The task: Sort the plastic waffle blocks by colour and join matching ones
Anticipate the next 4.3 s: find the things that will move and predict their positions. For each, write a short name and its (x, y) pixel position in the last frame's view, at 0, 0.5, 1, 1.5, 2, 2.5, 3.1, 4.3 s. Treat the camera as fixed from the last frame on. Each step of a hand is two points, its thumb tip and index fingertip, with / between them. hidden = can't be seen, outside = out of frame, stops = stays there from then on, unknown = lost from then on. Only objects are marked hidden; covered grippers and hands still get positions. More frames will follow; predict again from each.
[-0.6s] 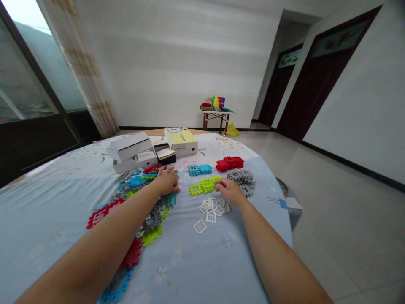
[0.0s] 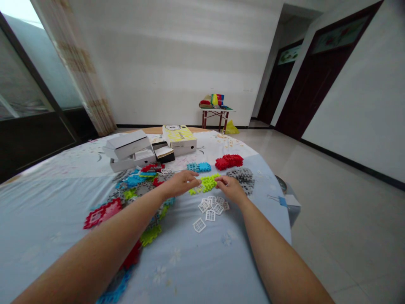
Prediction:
grey waffle block with cut-out: (166, 176) (174, 175) (179, 175) (178, 179) (175, 180) (175, 180) (184, 178) (206, 200)
left hand: (198, 181)/(198, 185) (181, 173)/(180, 169) (179, 180)/(183, 173) (184, 173)/(184, 167) (167, 176)/(166, 170) (91, 193)/(93, 192) (87, 193)/(97, 193) (82, 196)/(94, 194)
right hand: (218, 183)/(214, 181) (219, 184)/(214, 182) (218, 183)/(214, 182) (219, 182)/(214, 181) (218, 184)/(214, 182) (185, 189)/(179, 186) (187, 175)/(182, 171) (207, 196)/(206, 190)

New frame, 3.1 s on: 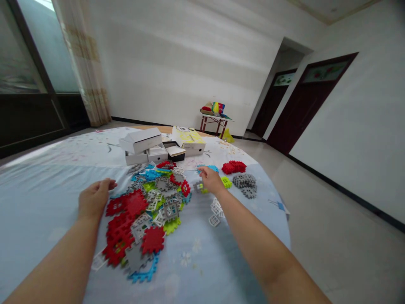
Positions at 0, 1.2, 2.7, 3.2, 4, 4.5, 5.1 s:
grey waffle block with cut-out: (199, 177) (219, 198) (239, 186) (251, 187) (250, 191) stops
grey waffle block with cut-out: (171, 210) (171, 210) (171, 210) (171, 210) (174, 213) (183, 197) (187, 196)
right hand: (203, 174)/(197, 170) (219, 194)/(217, 189) (234, 191)/(239, 182) (247, 185)/(252, 181) (177, 211)/(178, 206) (192, 196)/(189, 195) (183, 201)/(185, 192)

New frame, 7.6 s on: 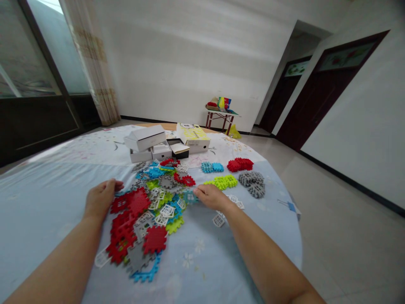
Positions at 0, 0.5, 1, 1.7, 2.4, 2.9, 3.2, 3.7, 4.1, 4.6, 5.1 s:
blue waffle block: (189, 197) (195, 194) (210, 170) (206, 167) stops
solid grey waffle block: hidden hidden (181, 194) (181, 194) (182, 194) (179, 193) (178, 193) (201, 179) (254, 181) (251, 179) (257, 186)
right hand: (194, 191)/(197, 200) (194, 203)/(193, 188) (208, 177)/(213, 169) (201, 164)/(207, 161) (178, 198)/(174, 193) (182, 190)/(181, 187) (177, 199)/(181, 184) (199, 187)/(201, 172) (251, 184)/(255, 174) (248, 179)/(249, 172) (190, 201)/(186, 195)

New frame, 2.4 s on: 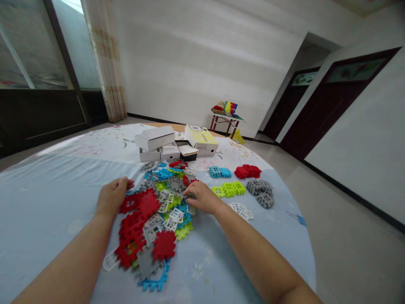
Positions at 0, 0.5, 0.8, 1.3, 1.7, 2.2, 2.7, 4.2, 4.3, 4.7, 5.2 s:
solid grey waffle block: (190, 198) (189, 196) (188, 197) (212, 184) (264, 190) (262, 188) (268, 195) (268, 195) (268, 195) (268, 195) hidden
grey waffle block with cut-out: hidden hidden hidden (191, 196) (191, 196) (191, 196) (191, 196) (196, 200) (196, 200) (223, 190) (265, 195)
right hand: (188, 202)/(184, 196) (193, 194)/(190, 191) (187, 203)/(191, 187) (209, 192)/(212, 177) (262, 193)/(265, 183) (259, 187)/(259, 180) (199, 206)/(196, 199) (198, 211)/(197, 193) (198, 210)/(196, 194) (222, 199)/(226, 181) (265, 195)/(272, 189)

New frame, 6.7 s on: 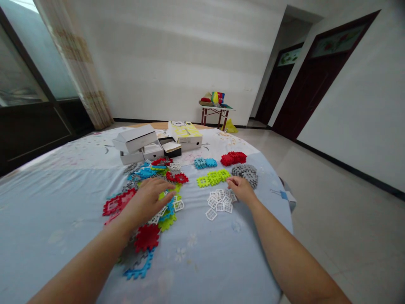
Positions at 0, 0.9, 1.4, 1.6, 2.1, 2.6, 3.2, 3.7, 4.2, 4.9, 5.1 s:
white window insert: (178, 205) (195, 192) hidden hidden hidden hidden hidden hidden hidden hidden hidden
solid red waffle block: (147, 237) (147, 237) (147, 237) (147, 237) (147, 237) (153, 231) (156, 210) stops
white window insert: hidden hidden hidden hidden hidden hidden hidden hidden hidden (154, 182) (169, 179)
left hand: (174, 195)/(175, 191) (202, 192)/(201, 193) (180, 183)/(178, 183) (161, 192)/(160, 192) (163, 223)/(166, 195) (164, 234)/(172, 209) (163, 187)/(160, 189) (158, 188)/(154, 188) (156, 189)/(153, 189) (157, 181)/(157, 183) (168, 177)/(169, 180)

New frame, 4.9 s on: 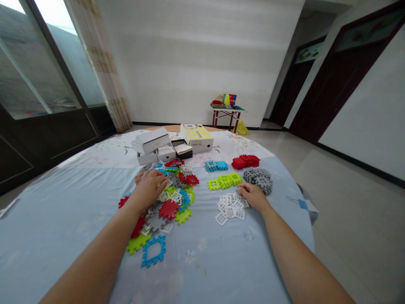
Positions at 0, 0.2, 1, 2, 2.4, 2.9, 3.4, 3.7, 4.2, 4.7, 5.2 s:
white window insert: (166, 182) (180, 180) (218, 201) (218, 201) (218, 201) hidden hidden hidden hidden hidden hidden
white window insert: (173, 193) (173, 193) (174, 195) (197, 197) hidden hidden hidden hidden hidden hidden hidden
white window insert: hidden hidden hidden hidden hidden (158, 193) (160, 190) (161, 189) (163, 187) (173, 180) (219, 201)
left hand: (169, 181)/(170, 183) (180, 178)/(181, 180) (177, 196)/(174, 195) (201, 199)/(199, 204) (197, 194)/(198, 186) (162, 182)/(161, 182) (164, 189)/(165, 186) (163, 190)/(165, 186) (165, 188)/(165, 184) (172, 180)/(171, 180) (208, 197)/(208, 189)

